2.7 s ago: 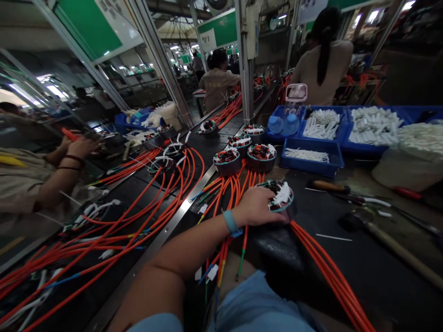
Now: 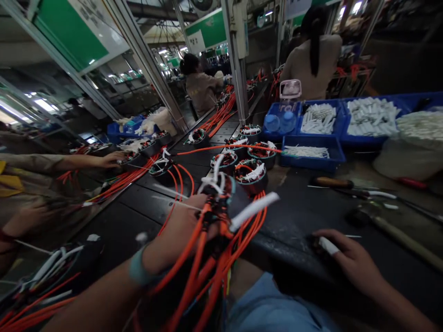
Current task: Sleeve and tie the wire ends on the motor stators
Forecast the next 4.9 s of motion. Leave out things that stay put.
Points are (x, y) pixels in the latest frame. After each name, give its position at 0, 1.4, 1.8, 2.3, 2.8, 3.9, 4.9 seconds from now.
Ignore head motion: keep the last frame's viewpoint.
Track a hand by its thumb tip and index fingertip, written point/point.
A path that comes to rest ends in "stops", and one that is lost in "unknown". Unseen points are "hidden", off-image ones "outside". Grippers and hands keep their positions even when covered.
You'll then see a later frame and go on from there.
motor stator with orange cables and white sleeves: (216, 192) (358, 212) (349, 210) (371, 202) (368, 204) (364, 208) (395, 218)
left hand: (228, 220)/(224, 223) (357, 238)/(331, 224) (351, 236)/(333, 233) (344, 230)/(340, 234) (345, 229)/(341, 232) (345, 231)/(337, 231) (327, 225)/(342, 213)
right hand: (326, 247)/(313, 236) (424, 265)/(414, 240) (403, 265)/(395, 237) (416, 232)/(393, 216) outside unknown

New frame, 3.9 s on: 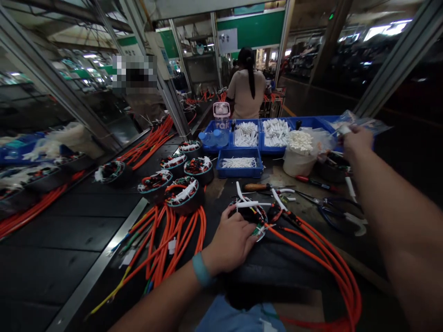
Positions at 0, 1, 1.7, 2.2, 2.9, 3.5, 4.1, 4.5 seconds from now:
white zip tie: hidden (270, 272) (263, 232) (276, 235) (276, 236) (262, 255) (262, 244) (264, 243)
left hand: (257, 237)/(254, 239) (240, 238)/(247, 224) (252, 231)/(260, 231) (263, 239)/(265, 232) (261, 247)/(270, 239) (255, 248)/(258, 239) (258, 248)/(255, 229) outside/(276, 295)

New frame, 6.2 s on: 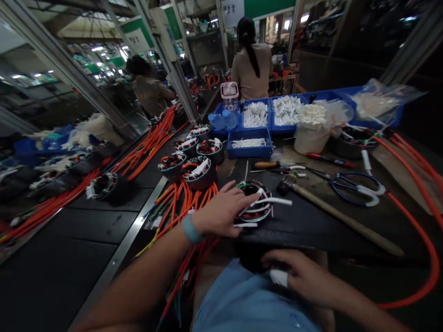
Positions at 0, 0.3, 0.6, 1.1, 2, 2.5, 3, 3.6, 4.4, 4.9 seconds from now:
motor stator with orange cables and white sleeves: (252, 203) (245, 205) (246, 202) (244, 202) (241, 206) (243, 204) (240, 204) (252, 207) (241, 201) (241, 200)
left hand: (244, 229)/(262, 195) (255, 233)/(245, 196) (249, 226)/(250, 203) (230, 224)/(224, 204) (218, 241)/(227, 229) (224, 255)/(227, 235) (214, 220)/(220, 213) (250, 225)/(250, 208) (229, 220)/(228, 216) (235, 224)/(235, 206)
right hand: (277, 274)/(262, 265) (284, 230)/(273, 212) (270, 195)/(261, 197) (272, 199)/(266, 197) (241, 267)/(241, 259) (254, 245)/(237, 234) (254, 219)/(250, 220) (273, 200)/(265, 204) (260, 205)/(253, 207) (260, 210)/(251, 208)

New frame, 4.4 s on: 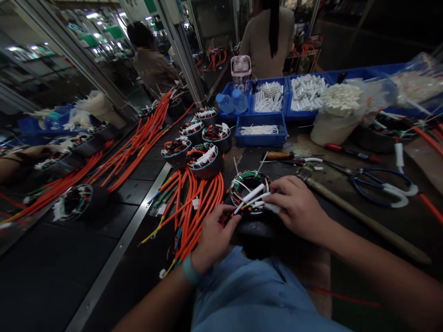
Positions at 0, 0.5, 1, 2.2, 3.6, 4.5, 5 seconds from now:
left hand: (236, 214)/(235, 209) (242, 218)/(243, 199) (238, 219)/(237, 197) (236, 217)/(253, 201) (237, 217)/(244, 192) (248, 205)/(254, 200) (251, 206)/(257, 197)
right hand: (272, 201)/(264, 202) (273, 206)/(262, 204) (263, 204)/(263, 204) (271, 209)/(253, 195) (273, 210)/(254, 199) (258, 198)/(257, 194) (354, 110)/(349, 107)

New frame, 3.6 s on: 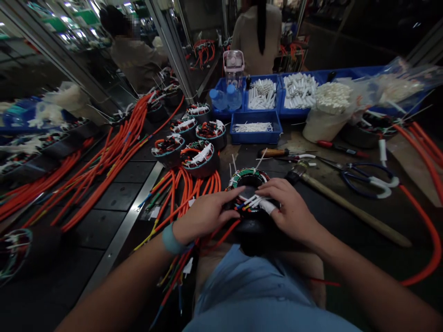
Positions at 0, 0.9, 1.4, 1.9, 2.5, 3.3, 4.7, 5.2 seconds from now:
white zip tie: hidden hidden hidden (286, 218) (273, 233) (261, 209) (260, 212) hidden
left hand: (238, 216)/(245, 190) (250, 204)/(255, 198) (253, 205)/(258, 195) (255, 206)/(259, 194) (255, 206)/(259, 196) (254, 207)/(262, 199) (255, 207)/(260, 196) (266, 216)/(257, 212)
right hand: (275, 207)/(256, 197) (260, 196)/(258, 192) (346, 108)/(341, 105) (325, 256)/(308, 245) (299, 275)/(285, 266) (268, 219)/(274, 211) (260, 219)/(268, 225) unknown

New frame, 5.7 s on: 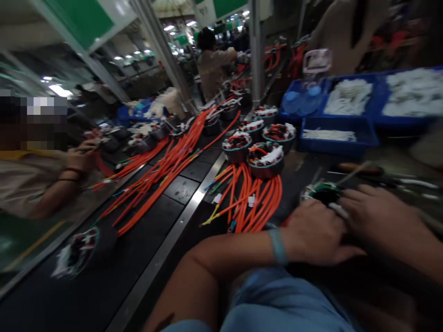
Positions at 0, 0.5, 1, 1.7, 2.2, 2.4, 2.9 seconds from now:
motor stator with orange cables and white sleeves: (324, 203) (336, 208) (334, 206) (339, 206) stops
white zip tie: hidden hidden hidden outside (373, 273) (375, 275) (389, 276)
left hand: (369, 258)/(338, 229) (335, 251)/(337, 217) (345, 236)/(352, 225) (349, 236)/(354, 223) (346, 238)/(349, 214) stops
right hand: (339, 209)/(344, 216) (324, 255)/(312, 241) (388, 247)/(374, 241) outside outside outside outside

